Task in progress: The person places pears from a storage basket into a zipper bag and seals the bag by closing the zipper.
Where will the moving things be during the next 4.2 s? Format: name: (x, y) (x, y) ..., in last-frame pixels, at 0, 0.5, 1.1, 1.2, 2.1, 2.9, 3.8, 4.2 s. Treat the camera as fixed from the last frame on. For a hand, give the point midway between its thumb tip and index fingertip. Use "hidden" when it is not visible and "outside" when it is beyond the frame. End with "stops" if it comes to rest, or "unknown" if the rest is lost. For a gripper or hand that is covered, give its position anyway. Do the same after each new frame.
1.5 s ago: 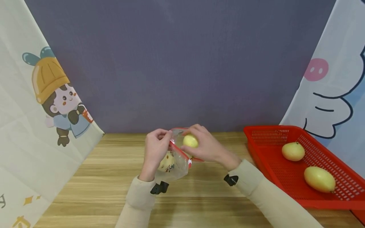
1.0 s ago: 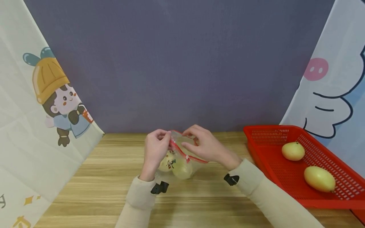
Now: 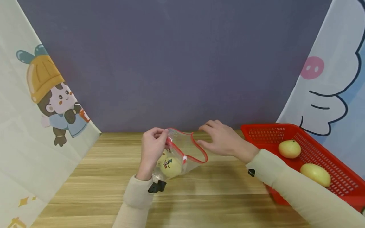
right hand: (200, 137) (212, 135) (224, 133) (226, 132) (246, 131) (260, 132) (270, 136) (274, 138)

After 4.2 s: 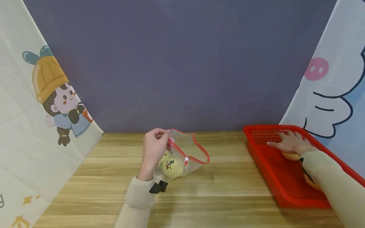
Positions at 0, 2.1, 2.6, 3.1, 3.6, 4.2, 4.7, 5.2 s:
yellow pear: (292, 154) (280, 152) (282, 156) (282, 157) (280, 150) (279, 144) (275, 140) (270, 136)
right hand: (278, 139) (277, 151) (277, 156) (276, 156) (274, 149) (271, 144) (268, 140) (263, 135)

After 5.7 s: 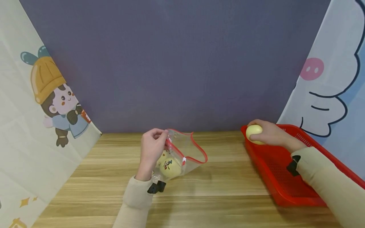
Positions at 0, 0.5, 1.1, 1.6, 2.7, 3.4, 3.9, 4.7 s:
yellow pear: (255, 134) (247, 134) (237, 133) (232, 132) (219, 134) (210, 137) (206, 139) (196, 141)
right hand: (252, 133) (243, 132) (233, 131) (228, 130) (215, 133) (206, 137) (202, 139) (193, 142)

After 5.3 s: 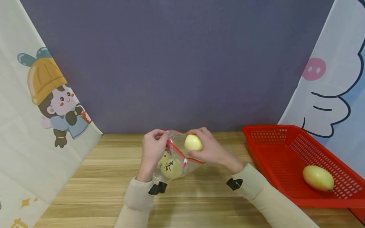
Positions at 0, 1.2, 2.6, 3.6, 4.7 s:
yellow pear: (193, 144) (186, 163) stops
left hand: (170, 134) (169, 133) (164, 132) stops
right hand: (189, 145) (189, 142) (214, 139) (247, 136) (278, 143)

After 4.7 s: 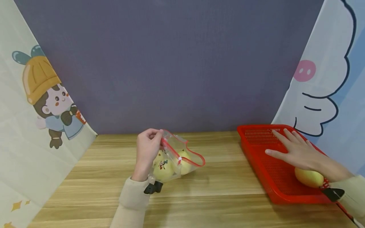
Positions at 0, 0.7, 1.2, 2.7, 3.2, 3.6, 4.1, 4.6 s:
oblong yellow pear: (309, 176) (309, 176) (309, 176) hidden (303, 180) (303, 179) (302, 173) (300, 165)
right hand: (274, 142) (283, 150) (288, 155) unknown

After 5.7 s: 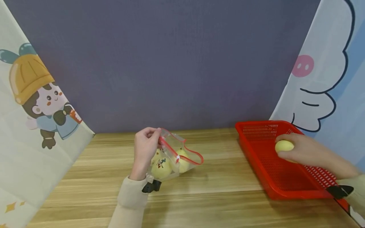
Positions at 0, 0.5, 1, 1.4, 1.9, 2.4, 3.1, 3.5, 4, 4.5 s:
yellow pear: (161, 168) (161, 168) (161, 168) (161, 168) (160, 168) (163, 169) (161, 174) (160, 175) stops
yellow pear: (183, 160) (183, 160) (183, 160) (183, 160) (183, 161) (180, 157) (181, 163) (172, 166) (174, 166) (175, 167)
oblong yellow pear: (287, 150) (272, 146) (258, 142) (249, 140) (241, 139) (230, 137) (220, 137) (214, 136) (206, 136) (203, 138)
left hand: (162, 130) (162, 130) (162, 130) (161, 130) (164, 126) (163, 121) (168, 130) (168, 131) (168, 131) (170, 133)
right hand: (280, 150) (266, 145) (253, 142) (245, 142) (238, 140) (226, 138) (216, 137) (210, 136) (201, 136) (197, 137)

